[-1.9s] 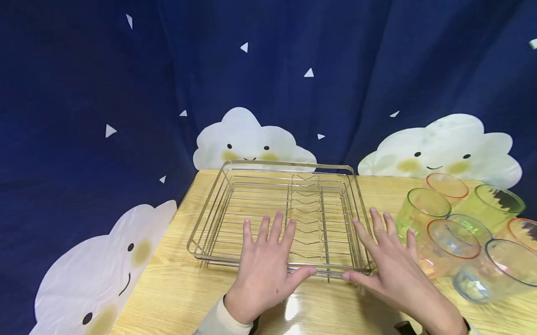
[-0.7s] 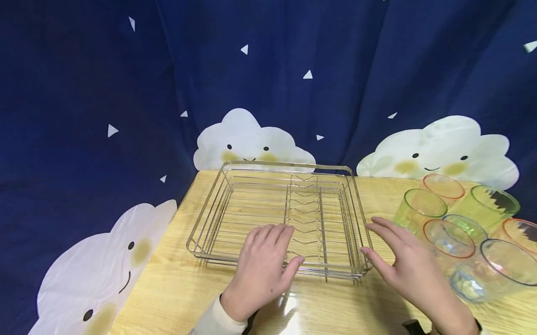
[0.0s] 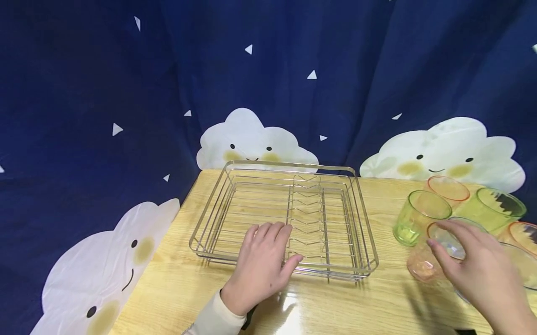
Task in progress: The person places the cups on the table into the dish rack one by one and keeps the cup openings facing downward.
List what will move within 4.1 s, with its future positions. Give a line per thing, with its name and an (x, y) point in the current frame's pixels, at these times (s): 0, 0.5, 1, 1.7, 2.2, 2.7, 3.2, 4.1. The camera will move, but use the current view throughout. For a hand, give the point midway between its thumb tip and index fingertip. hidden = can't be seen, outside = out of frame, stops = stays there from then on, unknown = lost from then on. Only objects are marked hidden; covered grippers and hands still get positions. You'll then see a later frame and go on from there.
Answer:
orange translucent plastic cup: (436, 254) (436, 254) (436, 254) (433, 252) (429, 250) (435, 254) (438, 252) (412, 223)
right hand: (435, 232) (438, 245) (436, 250) (440, 256) (434, 250) (439, 253) (449, 252) (447, 239)

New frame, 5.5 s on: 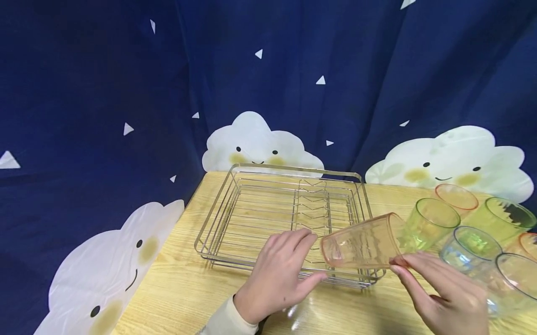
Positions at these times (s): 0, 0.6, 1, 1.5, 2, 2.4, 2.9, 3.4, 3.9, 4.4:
orange translucent plastic cup: (366, 244) (356, 247) (355, 249) (353, 250) (353, 250) (350, 253) (343, 247) (341, 247) (327, 241) (286, 212)
left hand: (325, 256) (327, 255) (328, 256) (328, 257) (326, 259) (325, 261) (317, 255) (317, 253) (307, 247) (272, 218)
right hand: (395, 263) (389, 265) (386, 267) (386, 267) (388, 265) (389, 266) (380, 263) (377, 260) (380, 258) (386, 259)

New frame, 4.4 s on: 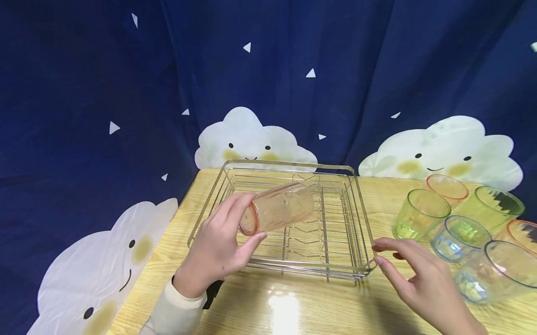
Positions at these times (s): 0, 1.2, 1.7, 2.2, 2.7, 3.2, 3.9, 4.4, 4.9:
orange translucent plastic cup: (278, 208) (242, 185) (241, 183) (241, 182) stops
left hand: (263, 215) (240, 172) (241, 167) (242, 166) (242, 163) (243, 163) (256, 170) (266, 196) (282, 221)
right hand: (378, 252) (385, 257) (385, 257) (383, 258) (384, 258) (384, 258) (383, 256) (391, 253) (392, 249)

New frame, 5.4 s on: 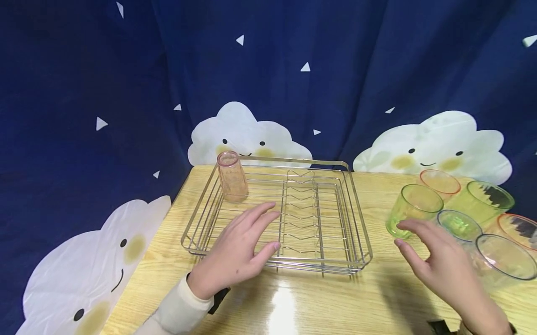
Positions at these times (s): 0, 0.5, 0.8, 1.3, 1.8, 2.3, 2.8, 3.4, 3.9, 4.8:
green translucent plastic cup: (415, 210) (415, 210) (415, 210) (415, 210) (410, 211) (411, 211) (413, 210) (420, 200) (418, 197) (394, 202)
left hand: (283, 227) (282, 229) (280, 228) (281, 229) (283, 233) (286, 235) stops
right hand: (399, 233) (403, 215) (407, 206) (411, 204) (409, 207) (410, 208) (414, 208) (428, 205) (432, 201) (422, 209)

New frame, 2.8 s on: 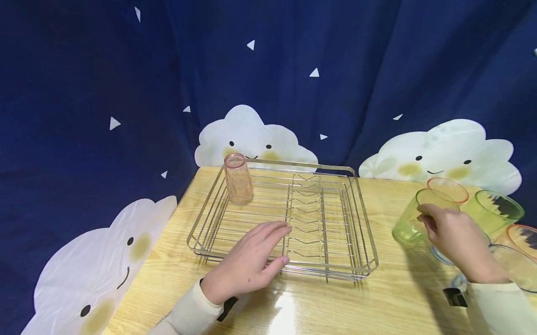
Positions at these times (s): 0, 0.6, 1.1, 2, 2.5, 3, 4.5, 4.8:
green translucent plastic cup: (421, 217) (428, 207) (427, 204) (404, 208) (378, 219) (354, 230) (326, 237) (323, 237)
right hand: (421, 215) (435, 213) (440, 209) (430, 217) (405, 229) (384, 239) (362, 246) (360, 246)

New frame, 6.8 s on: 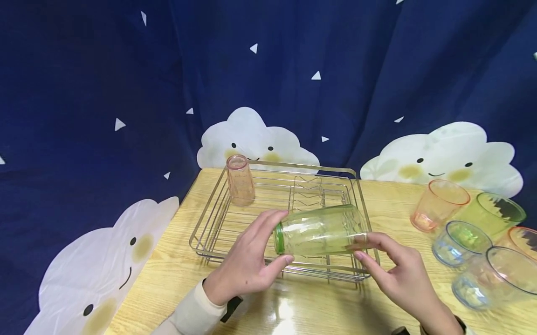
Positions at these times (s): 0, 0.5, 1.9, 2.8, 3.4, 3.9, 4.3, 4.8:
green translucent plastic cup: (321, 232) (316, 228) (267, 181) stops
left hand: (293, 235) (290, 231) (256, 179) (266, 172) (269, 170) stops
right hand: (356, 248) (359, 249) (363, 251) (362, 254) (364, 255) stops

